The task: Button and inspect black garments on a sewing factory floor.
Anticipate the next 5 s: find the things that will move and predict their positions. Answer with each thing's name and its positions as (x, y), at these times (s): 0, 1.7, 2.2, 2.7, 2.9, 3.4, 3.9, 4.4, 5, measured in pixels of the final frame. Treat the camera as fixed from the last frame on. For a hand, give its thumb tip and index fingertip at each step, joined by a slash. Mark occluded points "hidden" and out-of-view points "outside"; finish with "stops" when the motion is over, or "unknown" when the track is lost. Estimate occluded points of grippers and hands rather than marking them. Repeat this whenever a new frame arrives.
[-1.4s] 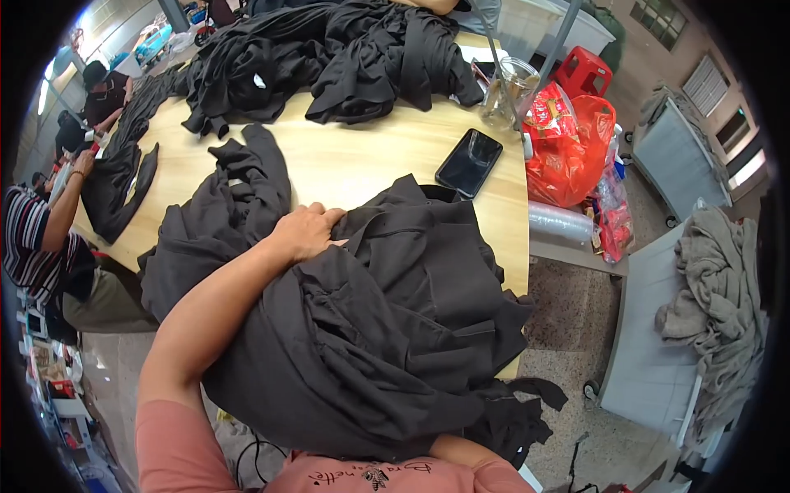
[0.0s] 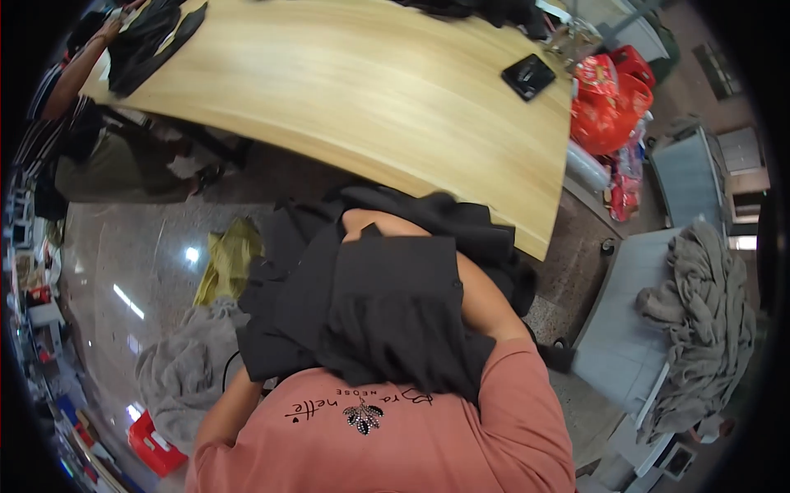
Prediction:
bundle of black garments: (377, 296) (296, 234) stops
black buttoned garment: hidden (404, 268) (408, 268) (396, 236) (382, 224) (367, 230) (379, 223) (404, 238) (425, 251)
left hand: (280, 332)/(285, 319) (348, 319)/(336, 297) (356, 306)/(354, 286) (395, 286)/(412, 281) (417, 264)/(426, 258) (405, 281)/(406, 276) (407, 278)/(410, 276) (385, 273)/(389, 273) (386, 264)/(391, 263)
right hand: (358, 248)/(359, 241) (452, 284)/(466, 254) (422, 346)/(418, 331) (428, 301)/(412, 286) (435, 274)/(431, 255) (428, 277)/(419, 272) (422, 276)/(412, 271) (402, 288)/(395, 277) (402, 285)/(405, 279)

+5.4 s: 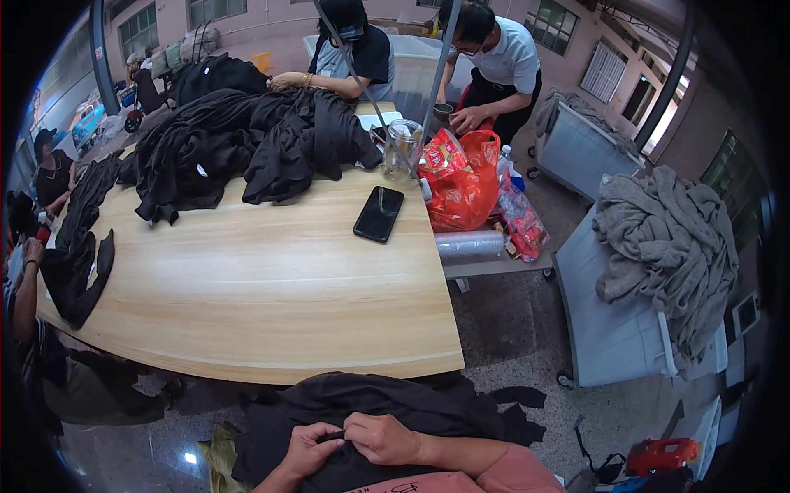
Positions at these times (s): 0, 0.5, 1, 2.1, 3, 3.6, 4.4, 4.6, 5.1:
black buttoned garment: (360, 410) (359, 418) (349, 422) (339, 440) (364, 425) (369, 421) (363, 429) (350, 424) (331, 438)
left hand: (343, 442)/(343, 434) (341, 448)/(342, 442) (340, 437)/(343, 427) (297, 420)/(292, 415) (314, 434)/(316, 428) (308, 437)/(306, 433) (297, 440)/(294, 432) (315, 433)/(311, 431) (323, 434)/(321, 433)
right hand: (353, 441)/(353, 438) (355, 448)/(357, 441) (362, 430)/(361, 428) (369, 419)/(360, 410) (326, 447)/(326, 444) (327, 444)/(329, 441) (322, 457)/(323, 452) (334, 452)/(332, 447) (339, 443)/(326, 436)

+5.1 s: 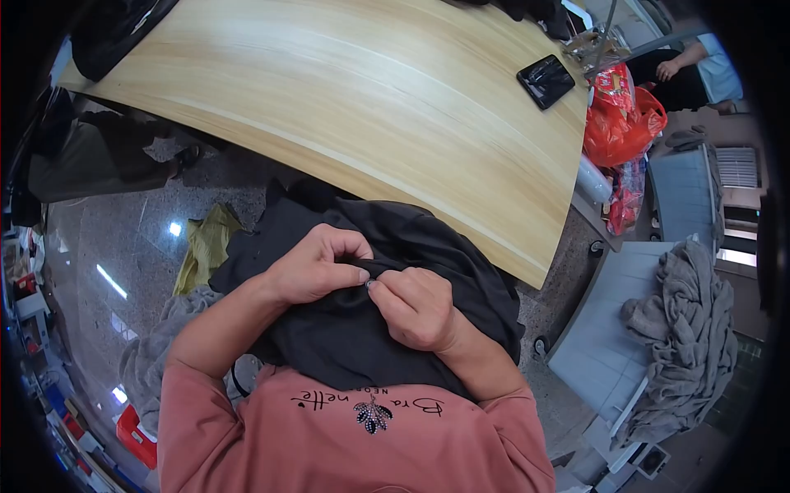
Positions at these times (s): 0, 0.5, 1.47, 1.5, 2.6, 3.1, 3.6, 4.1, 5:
black buttoned garment: (377, 290) (369, 291) (371, 294) (371, 295) (333, 299) (326, 301) (394, 283) (401, 276) (386, 282)
left hand: (367, 279)/(364, 275) (361, 280)/(363, 275) (355, 273)/(360, 266) (355, 273)/(360, 264) (305, 250)/(305, 252) (307, 262)/(310, 262) (308, 274)/(304, 270) (305, 279)/(303, 275) (305, 283)/(307, 276)
right hand: (381, 300)/(375, 287) (382, 287)/(376, 280) (385, 267)/(382, 261) (386, 265)/(382, 259) (350, 282)/(338, 261) (320, 287)/(310, 272) (321, 302)/(312, 290) (315, 307)/(313, 296) (314, 291)/(308, 280)

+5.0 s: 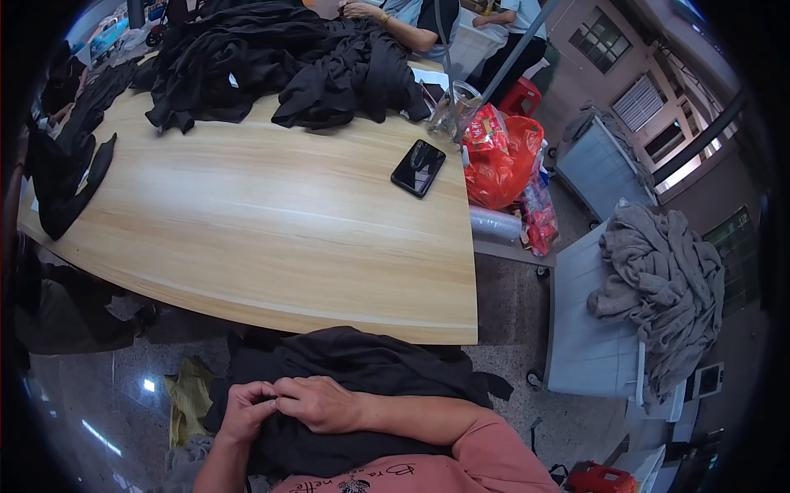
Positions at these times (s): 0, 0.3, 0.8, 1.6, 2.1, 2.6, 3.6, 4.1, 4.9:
black buttoned garment: (346, 388) (357, 387) (321, 411) (385, 411) (492, 487) (485, 452) hidden hidden hidden
black buttoned garment: hidden hidden hidden hidden hidden hidden (318, 414) (300, 368) (326, 408)
left hand: (282, 407)/(282, 401) (279, 398)/(281, 396) (284, 391)/(284, 387) (384, 406)/(382, 395) outside (486, 471)/(506, 453) (277, 424)/(265, 419) (160, 371)/(159, 348) (303, 375)/(302, 364)
right hand: (290, 411)/(282, 404) (295, 404)/(288, 395) (299, 393)/(304, 386) (380, 492)/(362, 484) (502, 469)/(509, 464) (448, 477)/(447, 476) (426, 487)/(418, 473) (516, 391)/(529, 378) (360, 466)/(355, 460)

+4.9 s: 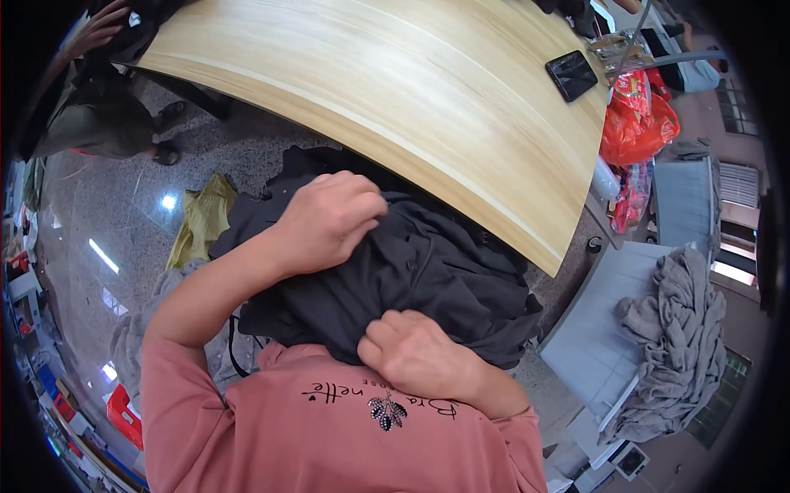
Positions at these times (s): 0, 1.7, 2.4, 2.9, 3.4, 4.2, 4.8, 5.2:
black buttoned garment: (377, 277) (371, 285) (367, 288) (366, 294) (368, 299) (373, 282) (380, 301) (383, 303)
left hand: (364, 226)/(371, 212) (404, 270)/(412, 258) (416, 261)/(415, 262) (412, 256)/(414, 255) (413, 266)/(415, 266) (389, 259)/(394, 252) (384, 261)/(389, 254) (378, 257)/(390, 248)
right hand: (382, 362)/(381, 354) (409, 280)/(404, 274) (418, 275)/(417, 267) (415, 272)/(416, 263) (423, 280)/(422, 274) (408, 269)/(405, 258) (398, 265)/(407, 258) (397, 268)/(410, 271)

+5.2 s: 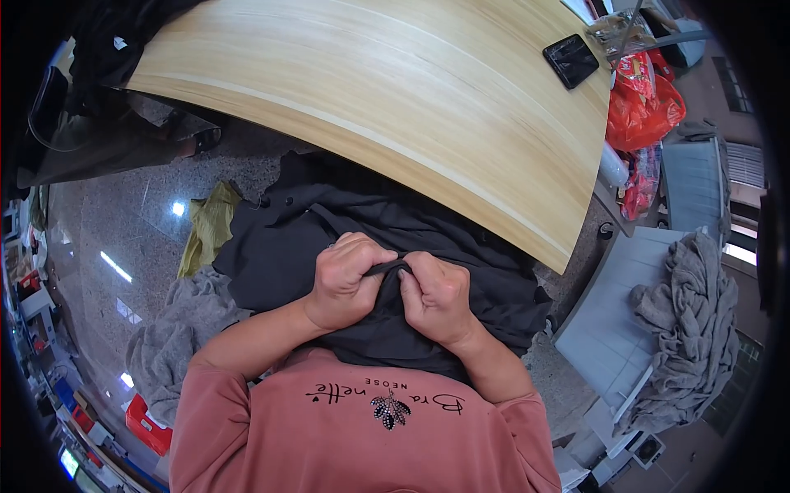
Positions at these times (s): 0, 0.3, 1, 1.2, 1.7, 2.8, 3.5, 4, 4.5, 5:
black buttoned garment: (385, 311) (392, 307) (396, 298) (397, 295) (396, 299) (360, 283) (363, 283) (361, 288) (362, 290) (369, 294)
left hand: (379, 264)/(389, 255) (380, 269)/(394, 260) (381, 300)/(394, 303) (377, 299)/(396, 285) (378, 281)/(375, 265) (366, 228)/(369, 233) (376, 244)/(379, 237) (364, 250)/(376, 243) stops
right hand: (398, 275)/(411, 277) (403, 282)/(410, 281) (408, 303)/(409, 290) (408, 297)/(407, 291) (427, 278)/(429, 266) (387, 259)/(369, 247) (388, 264)/(378, 255) (391, 260)/(380, 249) (389, 264)/(379, 253) (389, 255)/(382, 244)

